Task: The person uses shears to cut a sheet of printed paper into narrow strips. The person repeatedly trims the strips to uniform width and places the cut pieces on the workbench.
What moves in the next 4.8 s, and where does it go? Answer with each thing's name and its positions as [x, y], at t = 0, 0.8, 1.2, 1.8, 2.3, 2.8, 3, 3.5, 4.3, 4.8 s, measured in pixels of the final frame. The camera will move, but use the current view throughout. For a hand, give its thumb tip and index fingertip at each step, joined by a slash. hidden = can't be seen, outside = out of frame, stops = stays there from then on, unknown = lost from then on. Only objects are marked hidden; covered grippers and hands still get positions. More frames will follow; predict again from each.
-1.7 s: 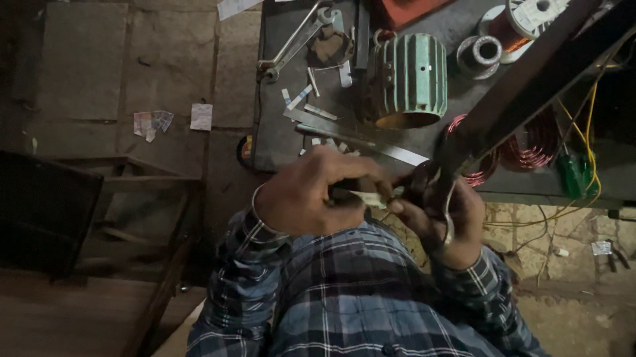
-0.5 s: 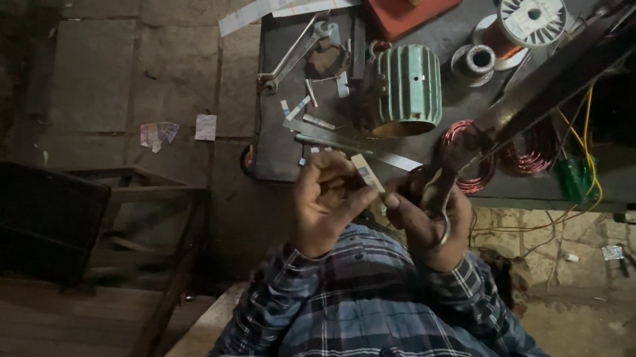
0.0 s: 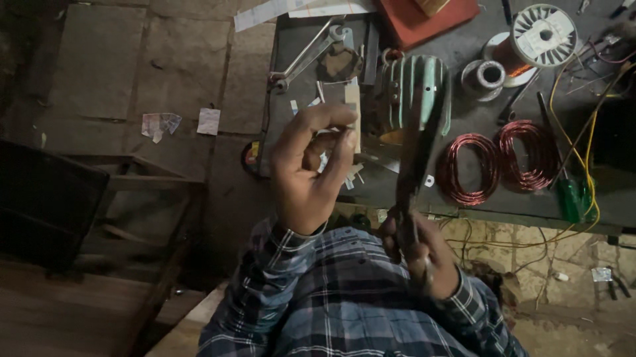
large metal shears: [412, 174] [383, 187] [383, 186] [384, 191] [384, 191] [382, 189] [385, 188] [387, 187] [388, 187] [391, 183]
printed paper strip with blue band: [353, 117] [355, 99] [356, 100] [359, 103] [362, 105] [361, 107] [369, 118] [372, 127] [375, 134] [378, 141]
left hand: [350, 134]/[350, 117] [356, 130]/[350, 97] [356, 132]/[355, 103] [356, 136]/[357, 101] [360, 137]/[356, 108] [364, 141]/[356, 105] [371, 151]/[361, 112] [375, 157]/[367, 120] [376, 162]/[369, 126] [379, 169]/[373, 135]
right hand: [422, 255]/[388, 230] [395, 260]/[379, 248] [393, 257]/[381, 247] [395, 260]/[382, 245] [388, 259]/[384, 242] [380, 256]/[382, 245] [393, 259]/[380, 243] [391, 255]/[381, 235] [389, 254]/[380, 232] [391, 248]/[381, 234]

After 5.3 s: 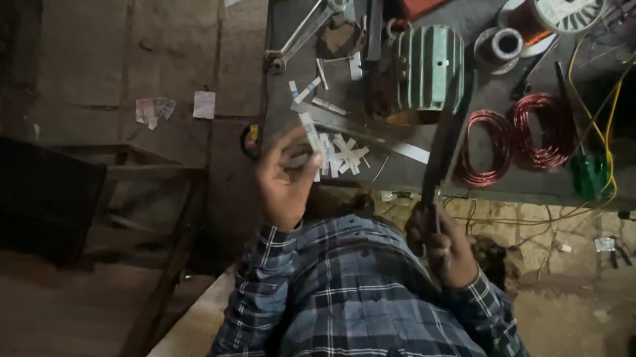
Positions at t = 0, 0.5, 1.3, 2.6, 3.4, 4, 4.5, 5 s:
large metal shears: [439, 174] [438, 178] [434, 179] [436, 178] [437, 179] [437, 178] [435, 177] [414, 199]
left hand: [321, 155]/[302, 125] [317, 158]/[308, 141] [325, 162]/[332, 153] [340, 177]/[336, 155] [335, 161]/[328, 156] [333, 162]/[327, 159] [326, 159]/[319, 145] [299, 184]/[284, 159]
right hand: [442, 246]/[412, 219] [446, 247]/[415, 224] [436, 245]/[415, 229] [436, 241]/[416, 228] [438, 241]/[420, 235] [438, 239]/[418, 232] [429, 236]/[417, 232] [411, 241]/[430, 231]

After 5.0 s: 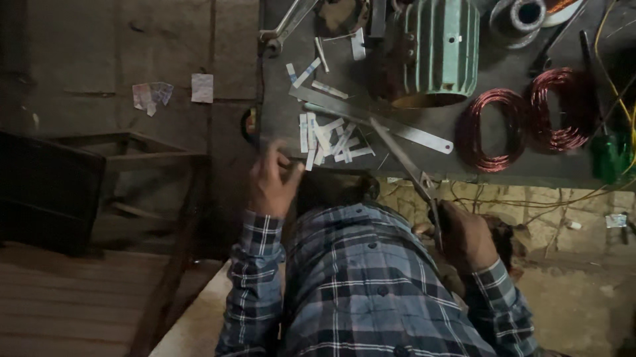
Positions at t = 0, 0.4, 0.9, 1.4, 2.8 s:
large metal shears: [421, 182] [428, 188] [434, 191] [426, 187] [418, 173]
narrow white paper strip: [303, 133] [303, 133] [335, 137] [329, 143] [433, 140]
left hand: [301, 168]/[284, 142] [328, 171]/[320, 135] [333, 148]/[328, 124] [313, 130]/[307, 126] [406, 134]/[404, 126]
right hand: [418, 226]/[437, 215] [439, 230]/[448, 219] [435, 234]/[449, 227] [423, 231]/[439, 219] [437, 258]/[408, 232]

